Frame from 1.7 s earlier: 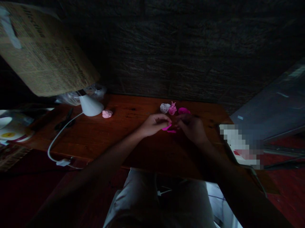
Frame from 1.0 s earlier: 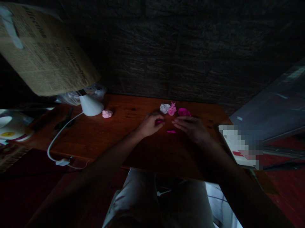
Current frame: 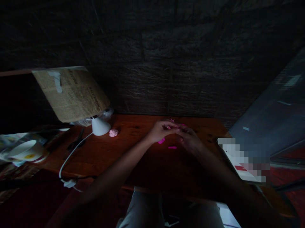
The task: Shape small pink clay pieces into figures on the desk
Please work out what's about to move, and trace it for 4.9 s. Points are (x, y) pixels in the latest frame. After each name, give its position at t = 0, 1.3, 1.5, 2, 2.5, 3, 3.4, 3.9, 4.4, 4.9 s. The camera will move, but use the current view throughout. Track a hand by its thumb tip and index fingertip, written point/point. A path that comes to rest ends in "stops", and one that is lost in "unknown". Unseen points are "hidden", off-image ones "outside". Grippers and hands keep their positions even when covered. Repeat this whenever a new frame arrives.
left hand: (180, 131)/(179, 128) (174, 131)/(172, 132) (174, 132)/(172, 134) (174, 130)/(173, 129) (174, 133)/(177, 128) (174, 130)/(175, 127) (174, 130)/(176, 127) (174, 129)/(175, 126) (175, 130)/(177, 129) (176, 133)/(177, 131)

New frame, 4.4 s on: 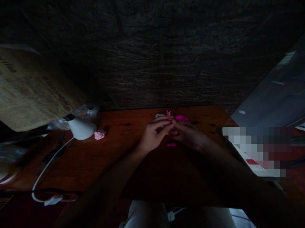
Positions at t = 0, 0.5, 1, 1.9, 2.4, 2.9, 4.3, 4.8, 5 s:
small magenta clay bit: hidden hidden hidden hidden (169, 128) (169, 124) (171, 122) stops
left hand: (172, 126)/(175, 124) (173, 130)/(174, 127) (172, 132)/(175, 128) (170, 129)/(175, 126) (170, 128)/(170, 128) (171, 123)/(169, 126) (170, 123)/(171, 122) (171, 124)/(172, 120) (170, 123)/(171, 119)
right hand: (172, 121)/(171, 124) (172, 125)/(171, 126) (172, 131)/(173, 128) (169, 130)/(170, 128) (170, 129)/(169, 126) (170, 126)/(168, 128) (170, 122)/(171, 127) (170, 122)/(170, 127) (172, 120)/(170, 125)

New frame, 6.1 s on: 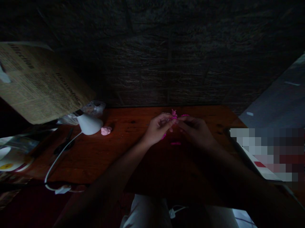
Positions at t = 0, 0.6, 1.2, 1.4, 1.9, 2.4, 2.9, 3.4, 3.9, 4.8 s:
small tapered magenta clay roll: (176, 143) (176, 143) (176, 143) (176, 143) (176, 143) (177, 144) (175, 121) (173, 119) (175, 118) (177, 116)
small magenta clay bit: (175, 118) (174, 119) (175, 119) (175, 119) (176, 120) (180, 118) (181, 115) (180, 118) hidden hidden
left hand: (177, 121)/(175, 120) (176, 120)/(172, 120) (179, 122)/(177, 124) (179, 123)/(177, 123) (177, 121)/(177, 123) (182, 148)/(180, 145) (180, 125)/(178, 123) (178, 123)/(178, 120) (178, 123)/(175, 118) (177, 122)/(178, 116)
right hand: (174, 123)/(172, 123) (176, 121)/(173, 121) (176, 121)/(174, 122) (176, 119)/(174, 121) (175, 121)/(173, 122) (180, 116)/(179, 118) (183, 116)/(182, 112) (180, 119)/(181, 116) (179, 118)/(181, 113) (178, 119)/(178, 114)

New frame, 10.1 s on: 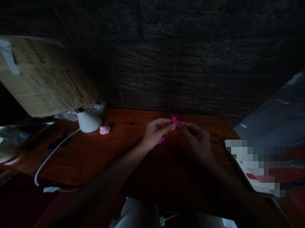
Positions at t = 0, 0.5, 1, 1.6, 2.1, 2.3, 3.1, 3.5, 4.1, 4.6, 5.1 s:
magenta clay lump: (162, 140) (162, 140) (162, 140) (162, 140) (162, 140) (162, 140) (162, 140) (162, 140) (164, 151) (170, 135) (163, 125)
small tapered magenta clay roll: (175, 122) (174, 123) (177, 122) (176, 124) (176, 123) (176, 125) (175, 127) (165, 119) (166, 131) (166, 141) (166, 141)
left hand: (176, 125)/(175, 121) (176, 126)/(174, 124) (176, 124)/(175, 122) (177, 124)/(177, 123) (175, 125)/(177, 122) (176, 126)/(175, 124) (176, 128)/(176, 124) (166, 119)/(166, 120) (168, 137)/(170, 138) (174, 133)/(174, 133) (167, 122)/(168, 123)
right hand: (178, 125)/(177, 124) (177, 126)/(175, 126) (178, 126)/(177, 126) (178, 128)/(176, 128) (177, 127)/(177, 121) (177, 129)/(177, 125) (176, 130)/(176, 129) (169, 135)/(167, 131) (168, 150)/(167, 151) (175, 135)/(173, 134) (187, 123)/(186, 123)

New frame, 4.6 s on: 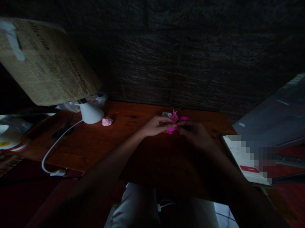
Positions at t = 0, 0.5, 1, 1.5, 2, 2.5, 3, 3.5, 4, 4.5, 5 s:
magenta clay lump: (172, 129) (164, 119) (171, 121) (172, 124) (175, 123) (172, 118) (174, 121) (166, 117) (158, 124) hidden hidden
tiny magenta clay pinch: hidden hidden hidden hidden hidden hidden hidden (183, 121) (179, 124) (178, 123) (177, 120)
left hand: (175, 126)/(175, 127) (169, 116)/(169, 117) (171, 121)/(173, 117) (173, 125)/(174, 121) (176, 124)/(176, 121) (170, 115)/(170, 113) (174, 122)/(174, 119) (169, 116)/(168, 115) (162, 126)/(165, 127) (178, 127)/(178, 124) (177, 124)/(179, 121)
right hand: (176, 129)/(174, 127) (188, 117)/(188, 117) (177, 123)/(176, 121) (173, 126)/(171, 125) (176, 124)/(175, 125) (180, 122)/(179, 120) (176, 124)/(174, 124) (182, 121)/(181, 120) (180, 124)/(178, 120) (178, 123)/(177, 119) (178, 123)/(176, 118)

